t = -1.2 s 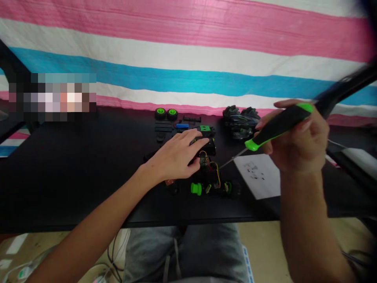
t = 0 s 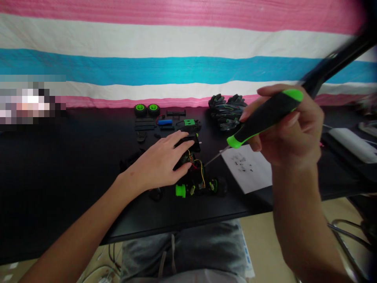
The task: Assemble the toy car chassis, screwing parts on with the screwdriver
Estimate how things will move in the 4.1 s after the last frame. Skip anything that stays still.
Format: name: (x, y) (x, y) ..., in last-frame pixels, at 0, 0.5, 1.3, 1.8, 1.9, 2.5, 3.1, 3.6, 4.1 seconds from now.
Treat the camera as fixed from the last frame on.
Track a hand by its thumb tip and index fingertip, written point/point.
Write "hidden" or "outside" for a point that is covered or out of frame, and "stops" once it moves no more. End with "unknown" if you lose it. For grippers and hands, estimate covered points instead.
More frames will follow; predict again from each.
green and black screwdriver: (257, 123) (264, 126) (258, 125) (267, 127) (264, 128) (257, 131) (261, 132) (259, 129) (259, 126)
left hand: (190, 163)/(195, 144) (188, 158)/(195, 142) (186, 156)/(194, 145) (184, 156)/(191, 146) (183, 156)/(191, 147) (180, 151)/(188, 144) (174, 151)/(185, 143) stops
right hand: (291, 118)/(262, 94) (298, 118)/(274, 97) (304, 108)/(261, 91) (285, 127)/(290, 81) (285, 128)/(298, 80) (269, 132)/(283, 88) (270, 140)/(290, 93) (263, 127)/(282, 87) (263, 128)/(288, 85)

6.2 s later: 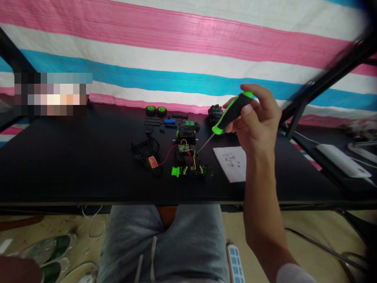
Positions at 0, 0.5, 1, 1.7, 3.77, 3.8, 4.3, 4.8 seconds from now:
green and black screwdriver: (228, 117) (231, 116) (231, 114) (220, 117) (226, 119) (226, 120) (226, 119) (230, 117)
right hand: (239, 108)/(241, 89) (243, 108)/(244, 90) (247, 105)/(243, 87) (231, 108)/(224, 87) (235, 116)/(240, 88) (236, 115)/(241, 88) (233, 114)/(239, 90) (236, 112)/(243, 89)

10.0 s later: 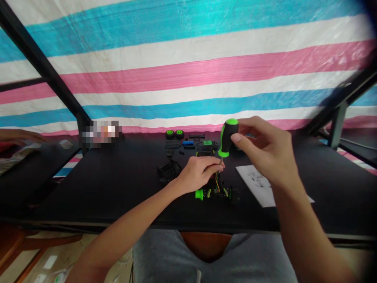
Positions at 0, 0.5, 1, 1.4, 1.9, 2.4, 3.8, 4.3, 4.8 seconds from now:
green and black screwdriver: (227, 141) (233, 141) (235, 141) (235, 141) (235, 139) (236, 139) (244, 144) (240, 146) (235, 146)
left hand: (223, 166)/(226, 169) (216, 168)/(226, 161) (208, 161)/(214, 153) (207, 160)/(213, 152) (210, 159)/(213, 154) (211, 160)/(214, 157) (207, 159)/(212, 156) (208, 160)/(211, 154) (206, 158)/(210, 153)
right hand: (230, 135)/(231, 122) (224, 141)/(229, 118) (236, 140)/(235, 118) (231, 138)/(235, 115) (242, 137)/(237, 118) (251, 123)/(239, 118) (245, 132)/(243, 125) (250, 134)/(240, 126) (241, 134)/(230, 123)

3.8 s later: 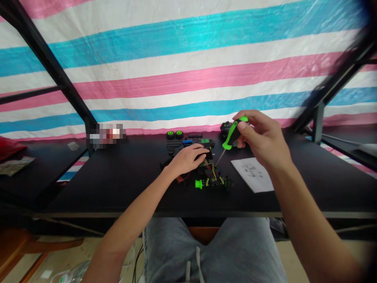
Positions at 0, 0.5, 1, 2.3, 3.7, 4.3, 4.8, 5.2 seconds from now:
green and black screwdriver: (232, 137) (229, 138) (224, 138) (228, 140) (230, 140) (231, 140) (231, 137) (231, 135)
right hand: (232, 126)/(231, 122) (235, 127)/(228, 122) (228, 128)/(220, 120) (226, 134)/(225, 123) (228, 135)/(231, 124) (238, 134)/(232, 121) (231, 132)/(234, 124) (233, 129)/(233, 120)

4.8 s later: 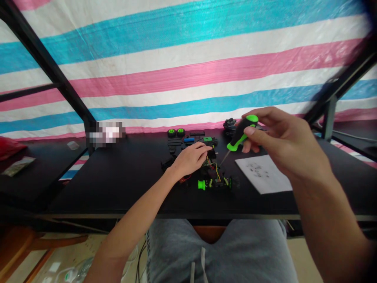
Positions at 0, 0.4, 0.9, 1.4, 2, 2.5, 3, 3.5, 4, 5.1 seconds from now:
green and black screwdriver: (239, 136) (239, 134) (235, 134) (231, 135) (231, 139) (235, 136) (233, 138) (233, 137) (231, 137) (239, 134)
left hand: (206, 152)/(213, 150) (206, 152)/(213, 151) (210, 152)/(215, 151) (222, 158)/(224, 158) (225, 160)/(226, 163) (225, 160)/(228, 161) (226, 162)/(224, 162) (224, 163)/(228, 163) (225, 164)/(225, 164) (214, 156)/(212, 143)
right hand: (239, 131)/(243, 121) (242, 127)/(241, 117) (237, 127)/(236, 117) (234, 129)/(229, 119) (234, 139)/(227, 120) (231, 139)/(226, 128) (228, 142)/(222, 131) (232, 136)/(222, 125) (229, 140)/(227, 127) (240, 136)/(236, 130)

